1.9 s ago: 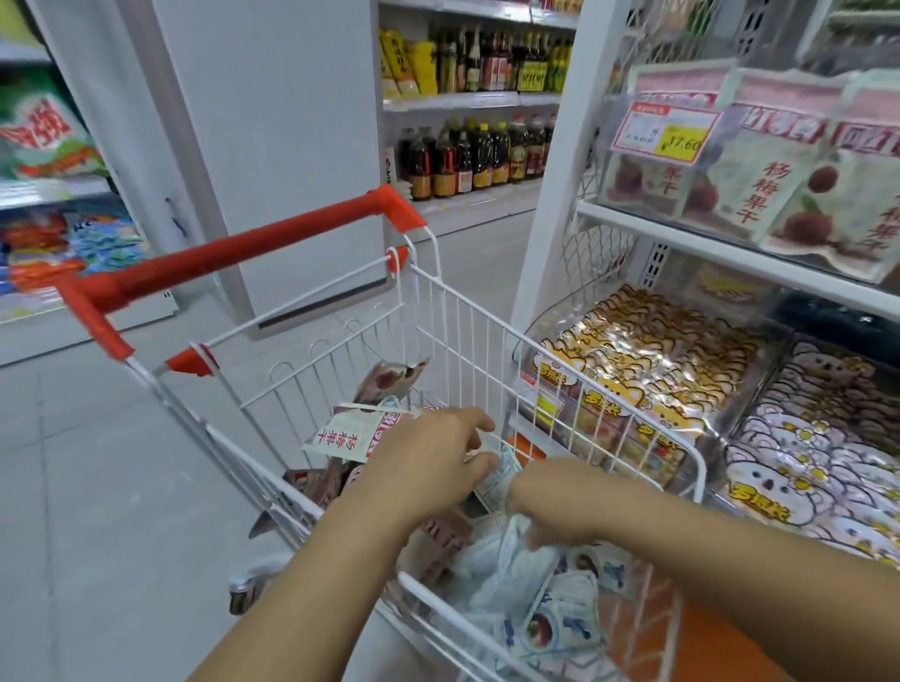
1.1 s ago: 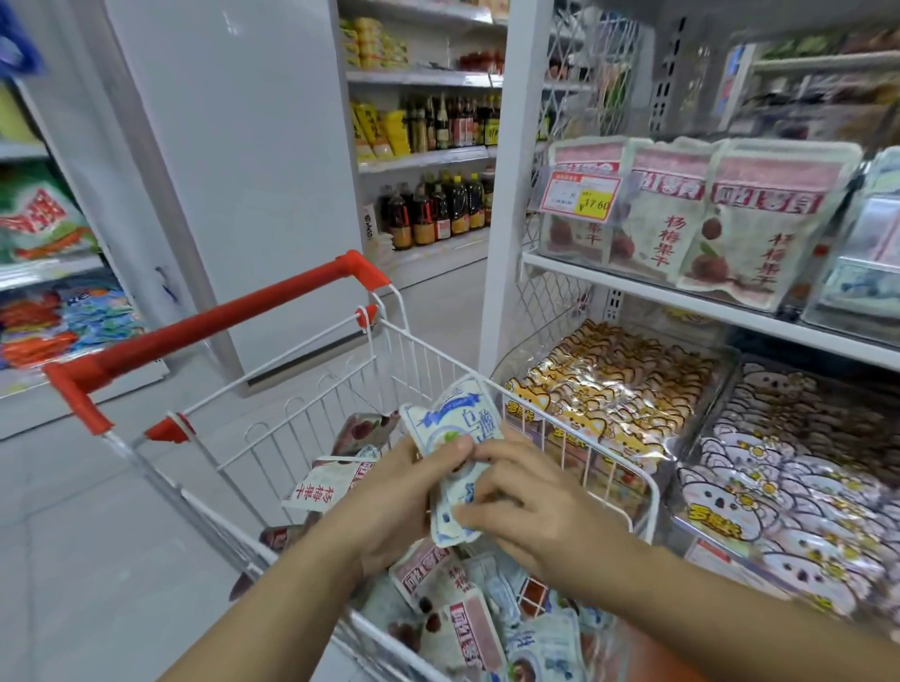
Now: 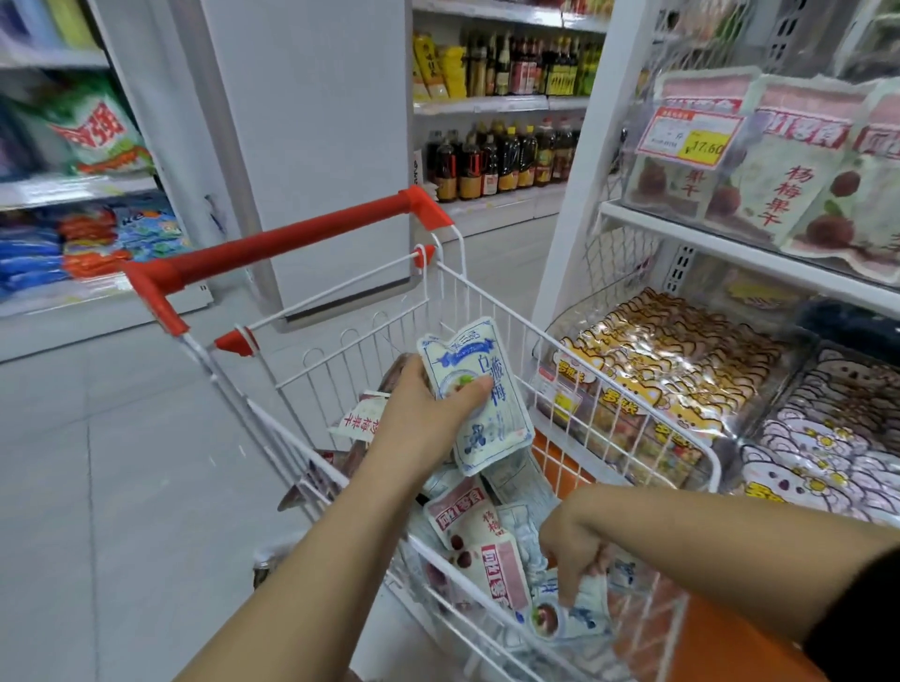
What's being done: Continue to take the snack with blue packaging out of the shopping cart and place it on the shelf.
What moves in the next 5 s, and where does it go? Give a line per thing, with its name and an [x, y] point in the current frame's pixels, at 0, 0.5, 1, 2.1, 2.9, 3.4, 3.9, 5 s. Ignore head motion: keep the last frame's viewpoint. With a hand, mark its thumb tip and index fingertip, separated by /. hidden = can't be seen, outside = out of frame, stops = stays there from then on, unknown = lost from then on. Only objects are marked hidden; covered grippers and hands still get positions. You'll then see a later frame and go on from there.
blue and white snack packets: [475, 394] [464, 383] [451, 381] outside hidden hidden hidden hidden
blue and white snack packet: [576, 521] [577, 457] [530, 389] outside outside outside outside hidden
left hand: [490, 382]/[466, 363] [478, 373]/[459, 354] [473, 364]/[495, 372] outside outside outside outside [506, 438]/[512, 418]

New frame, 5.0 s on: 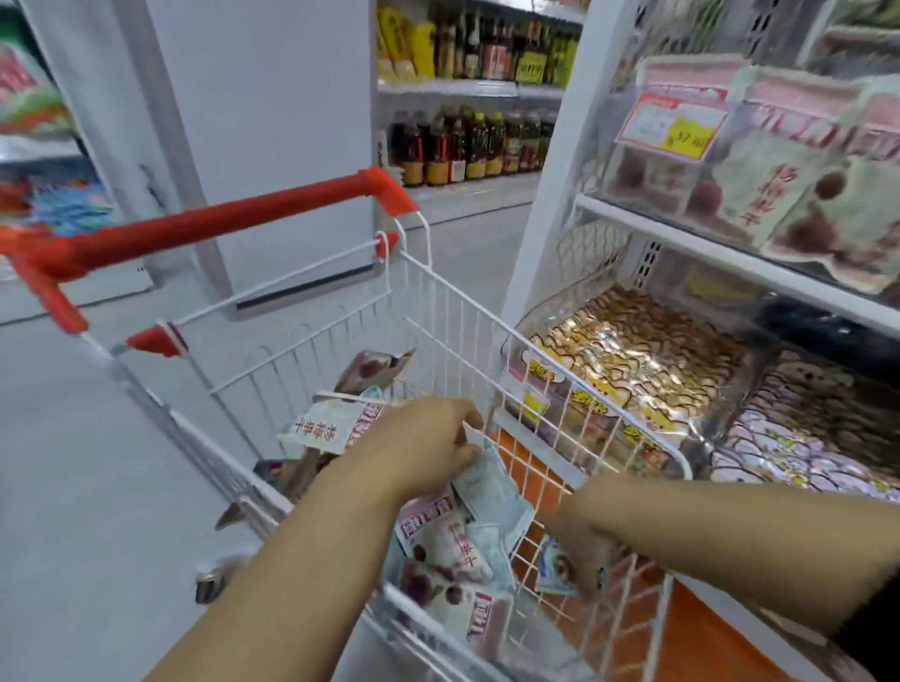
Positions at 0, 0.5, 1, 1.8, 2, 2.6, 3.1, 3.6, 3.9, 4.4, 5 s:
blue and white snack packet: hidden [524, 486] [419, 340] [409, 342] [410, 343] [411, 337] [339, 328] [331, 326] [333, 318] [319, 320] [319, 319]
blue and white snack packet: [492, 492] [492, 492] [492, 492] [488, 437] [515, 384] [459, 345] [403, 334] [408, 336] [408, 337] [403, 339] [395, 337]
blue and white snack packet: hidden hidden hidden hidden [470, 458] [470, 458] [470, 458] [456, 448] [469, 457] [456, 434] [438, 401]
left hand: [472, 446]/[478, 423] [466, 407]/[448, 366] [423, 338]/[415, 334] [411, 331]/[410, 323] [407, 335]/[410, 329] [432, 310]/[469, 336] [398, 320]/[400, 320] [400, 323]/[404, 328] [403, 323]/[407, 326] [397, 324]/[402, 324] [387, 325]/[393, 325]

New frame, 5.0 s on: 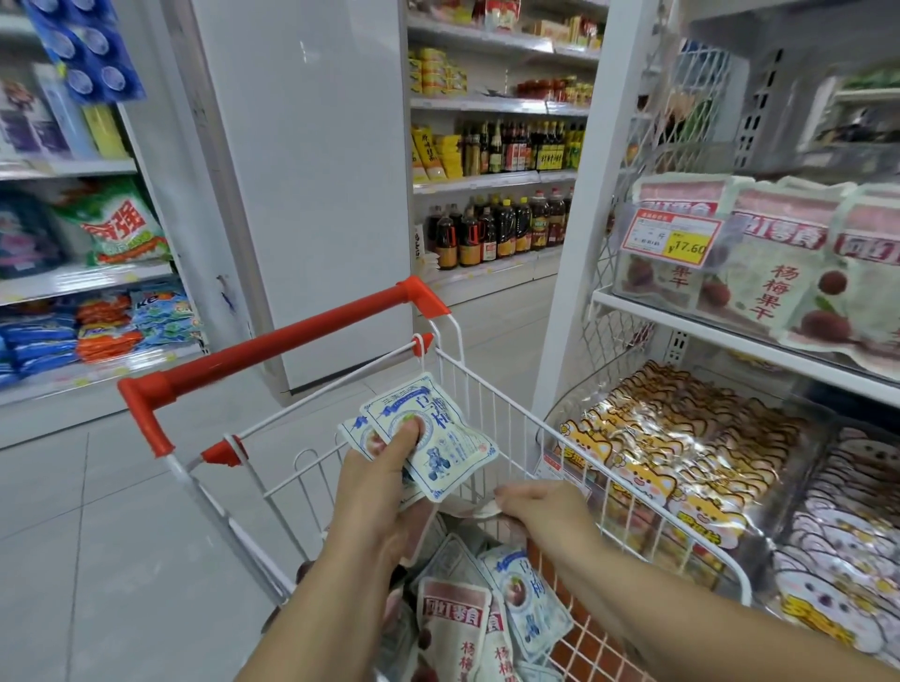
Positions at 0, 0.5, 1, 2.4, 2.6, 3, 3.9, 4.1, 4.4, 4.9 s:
blue and white snack packet: [363, 435] [421, 437] [577, 380] outside outside outside outside outside outside outside
blue and white snack packet: [432, 436] [482, 455] [646, 382] hidden hidden hidden hidden hidden hidden hidden
blue and white snack packet: [471, 509] [640, 416] outside outside hidden hidden outside hidden hidden hidden
left hand: [424, 427]/[430, 425] [480, 438]/[487, 440] [671, 399]/[637, 356] outside outside outside outside outside outside outside
right hand: [499, 513]/[491, 507] [577, 442]/[609, 362] [703, 447]/[744, 390] outside outside outside outside outside outside outside

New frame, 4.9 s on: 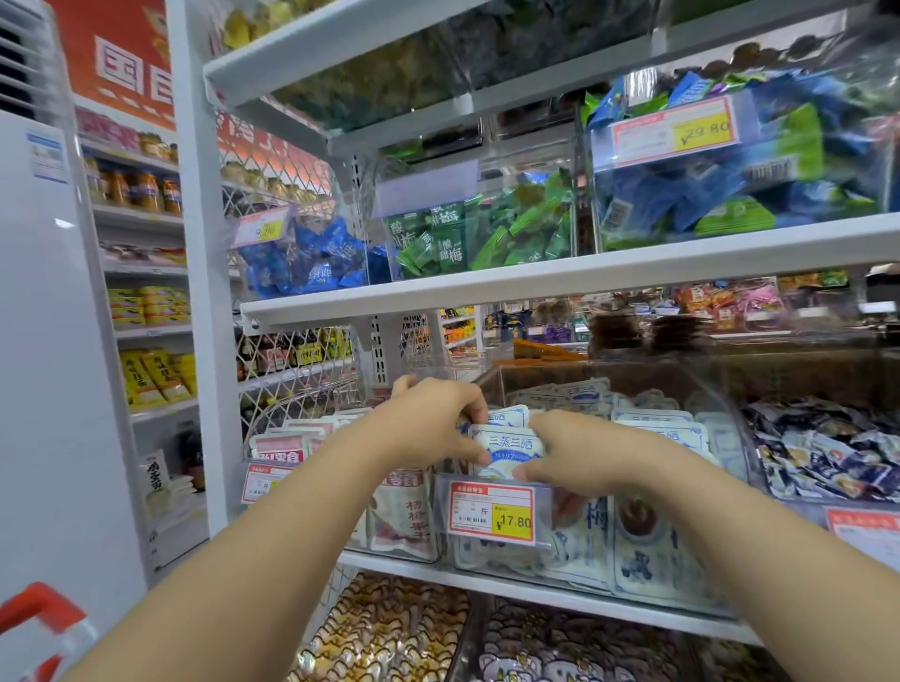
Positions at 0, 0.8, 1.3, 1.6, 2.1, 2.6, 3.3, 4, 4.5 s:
left hand: [497, 459]/[484, 425] [512, 454]/[518, 442] [495, 462]/[462, 469] [528, 447]/[519, 425] [514, 462]/[512, 447] [499, 473]/[505, 422] [488, 476]/[496, 435] [488, 467]/[502, 425] [488, 455]/[501, 428]
right hand: [516, 475]/[531, 463] [585, 456]/[618, 453] [601, 468]/[607, 472] [541, 469]/[549, 432] [551, 485]/[537, 488] [548, 459]/[545, 437] [558, 486]/[592, 451] [641, 465]/[620, 423] [533, 413]/[522, 407]

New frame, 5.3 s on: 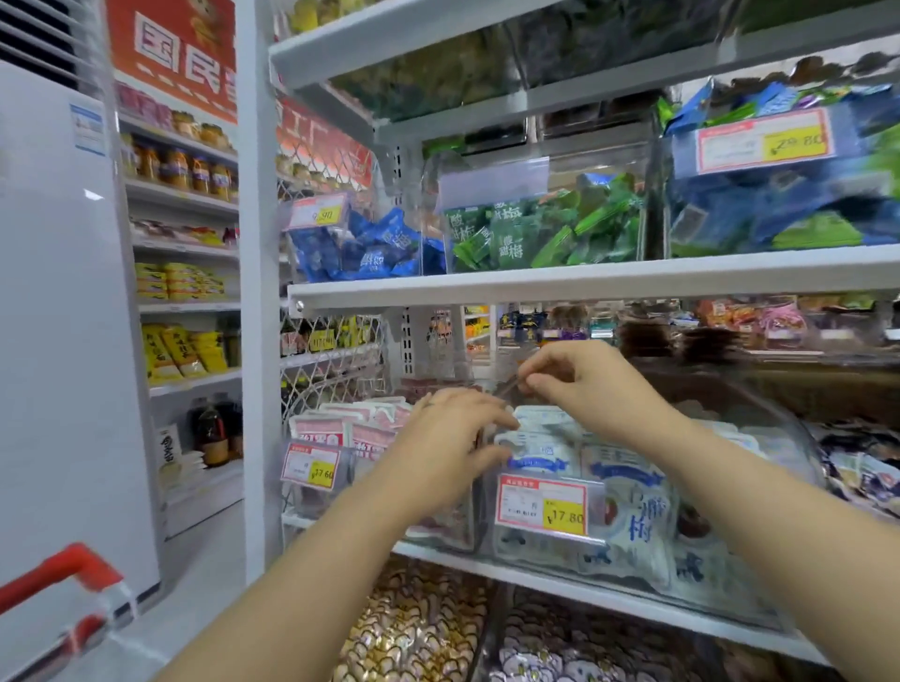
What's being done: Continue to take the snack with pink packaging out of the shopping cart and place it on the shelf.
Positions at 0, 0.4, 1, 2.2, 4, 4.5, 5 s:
pink and white snack packet: hidden hidden outside [235, 611] [403, 393] [413, 389] [434, 398]
pink and white snack packet: hidden hidden outside [325, 621] hidden hidden hidden
left hand: [515, 449]/[522, 420] outside outside [268, 652]/[279, 607] [395, 388]/[400, 391] [416, 407]/[401, 391] [401, 401]/[419, 397]
right hand: [525, 382]/[514, 385] [331, 680]/outside outside [276, 569]/[278, 561] [445, 379]/[440, 382] [434, 415]/[442, 394] [444, 415]/[437, 397]

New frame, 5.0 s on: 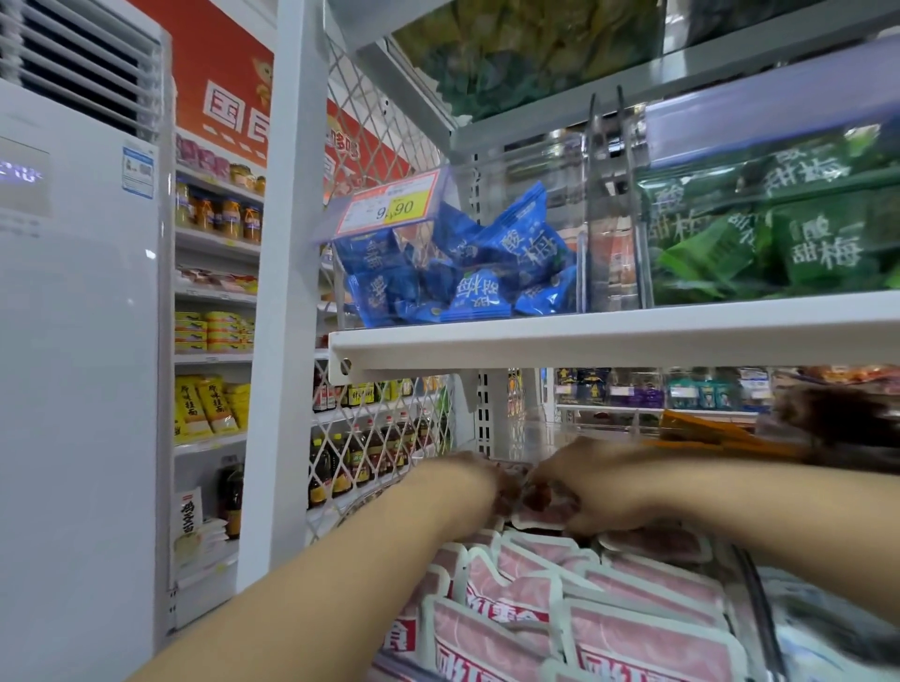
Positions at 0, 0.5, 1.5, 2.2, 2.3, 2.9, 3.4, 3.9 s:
pink and white snack packet: [539, 502] [490, 496] hidden hidden hidden hidden hidden hidden
left hand: [489, 505]/[513, 497] [477, 486]/[495, 457] unknown
right hand: [564, 537]/[544, 500] [519, 524]/[490, 479] unknown

